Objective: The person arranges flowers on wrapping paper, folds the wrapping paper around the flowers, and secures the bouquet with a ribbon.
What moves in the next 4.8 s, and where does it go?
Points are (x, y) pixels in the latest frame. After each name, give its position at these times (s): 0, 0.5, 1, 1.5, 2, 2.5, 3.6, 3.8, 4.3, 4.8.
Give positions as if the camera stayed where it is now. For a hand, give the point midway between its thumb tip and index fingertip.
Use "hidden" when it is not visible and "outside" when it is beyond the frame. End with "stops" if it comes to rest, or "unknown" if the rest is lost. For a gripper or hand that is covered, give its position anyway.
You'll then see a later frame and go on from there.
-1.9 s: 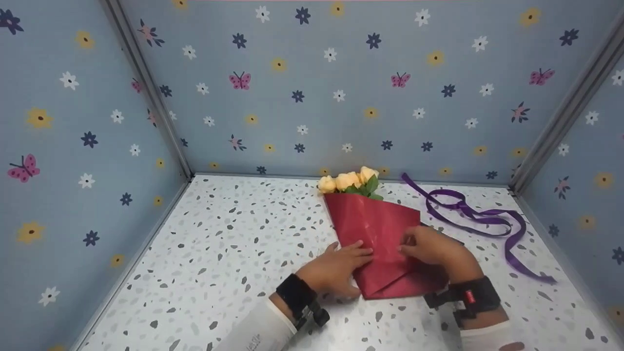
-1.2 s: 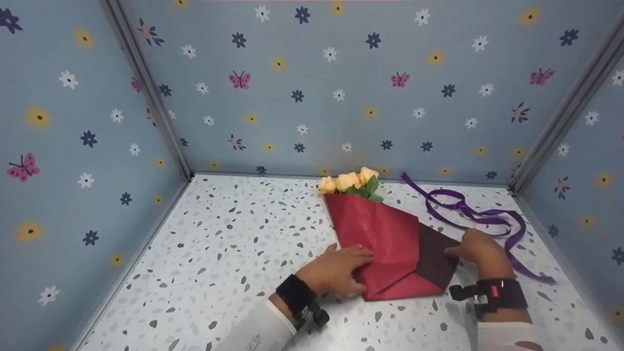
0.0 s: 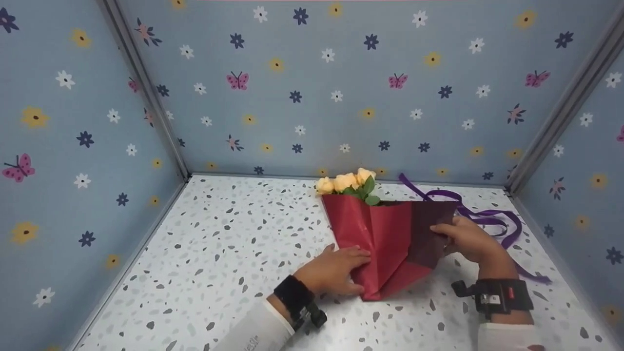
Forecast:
bouquet of yellow roses in red wrapping paper: (369, 232) (357, 231) (354, 230) (353, 230) (350, 230) stops
left hand: (361, 269) (361, 271) (347, 262) (330, 245) (335, 243) (340, 253) (347, 256) (350, 260) stops
right hand: (421, 223) (384, 214) (358, 221) (346, 237) (345, 242) (359, 238) (362, 242) (358, 240) (351, 236) (354, 236)

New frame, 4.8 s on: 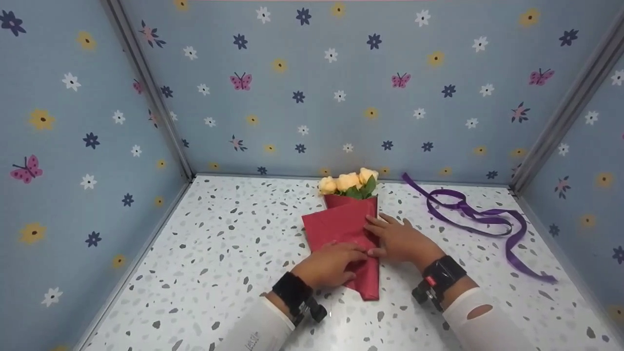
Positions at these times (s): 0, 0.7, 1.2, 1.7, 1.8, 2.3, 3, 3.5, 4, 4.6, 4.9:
right hand: (358, 235) (369, 243) (366, 232) (366, 232) (367, 236) (364, 245) (367, 258) (365, 235) (363, 215) (367, 220) (367, 238)

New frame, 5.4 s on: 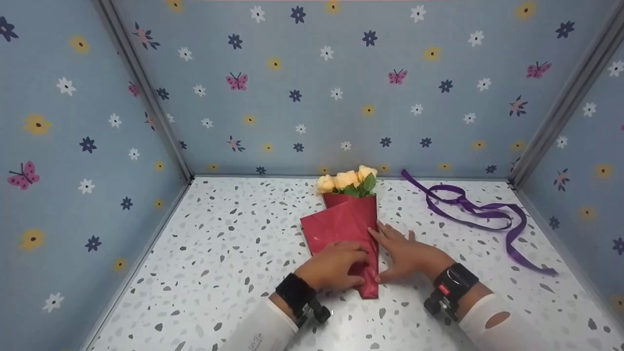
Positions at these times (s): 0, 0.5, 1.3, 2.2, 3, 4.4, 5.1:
bouquet of yellow roses in red wrapping paper: (348, 228) (348, 229) (348, 229) (347, 228) (347, 228) (337, 229) (307, 225)
left hand: (361, 266) (362, 268) (363, 269) (363, 267) (362, 268) (354, 261) (324, 255)
right hand: (365, 248) (363, 254) (369, 255) (365, 229) (363, 210) (357, 251) (366, 235)

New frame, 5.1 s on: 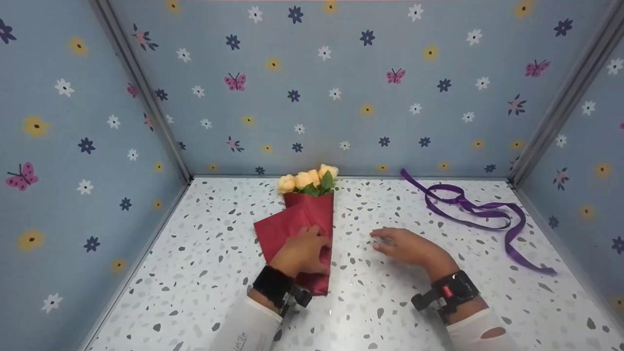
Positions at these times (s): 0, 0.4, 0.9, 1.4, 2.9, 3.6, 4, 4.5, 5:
bouquet of yellow roses in red wrapping paper: (304, 225) (264, 220) (237, 217) (212, 218) (207, 222) stops
purple ribbon: (474, 208) (474, 208) (474, 208) (474, 208) (474, 208) (438, 221) (413, 232) (400, 234) (380, 224)
left hand: (323, 255) (283, 250) (246, 244) (230, 237) (328, 251) (349, 236) (361, 232) (320, 216) (246, 220)
right hand: (364, 235) (368, 236) (370, 236) (371, 237) (433, 216) (390, 231) unknown

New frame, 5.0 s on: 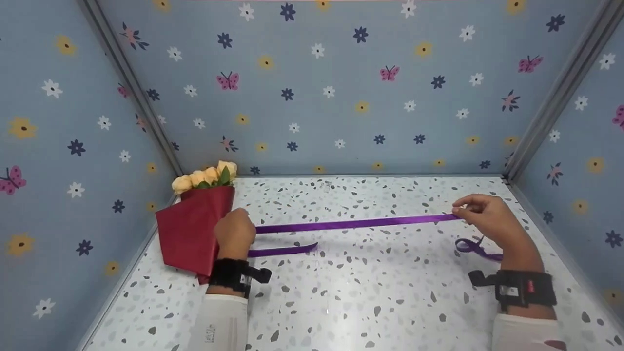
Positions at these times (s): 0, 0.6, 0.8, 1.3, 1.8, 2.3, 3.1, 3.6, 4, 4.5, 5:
bouquet of yellow roses in red wrapping paper: (201, 223) (201, 223) (201, 223) (201, 223) (201, 223) (203, 223) (205, 223) (221, 215) (221, 210) (234, 208) (252, 208)
purple ribbon: (375, 222) (379, 238) stops
left hand: (242, 220) (233, 226) (233, 221) (289, 234) (283, 227) (205, 219) (211, 230) (225, 222) (222, 218) (240, 216) (257, 215)
right hand: (446, 204) (499, 225) (507, 225) (441, 224) (439, 233) (439, 233) (454, 232) (398, 216) (340, 231) (341, 235) (290, 216)

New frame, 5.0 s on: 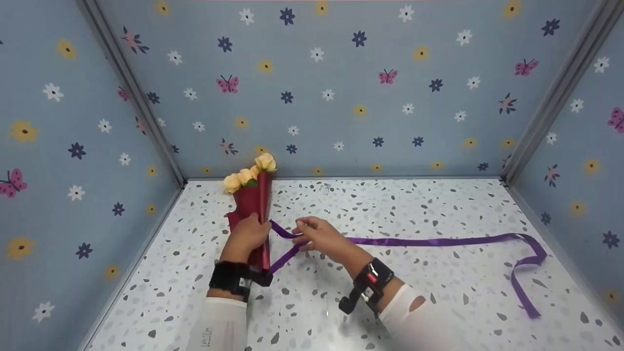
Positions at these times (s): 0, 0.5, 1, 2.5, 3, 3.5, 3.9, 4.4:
bouquet of yellow roses in red wrapping paper: (252, 211) (262, 214) (268, 215) (341, 198) (346, 196) (345, 200) (345, 196) (331, 201)
left hand: (257, 217) (269, 214) (266, 216) (243, 236) (208, 227) (312, 198) (319, 195) (311, 187)
right hand: (290, 218) (276, 227) (271, 238) (351, 217) (356, 215) (349, 221) (347, 219) (340, 226)

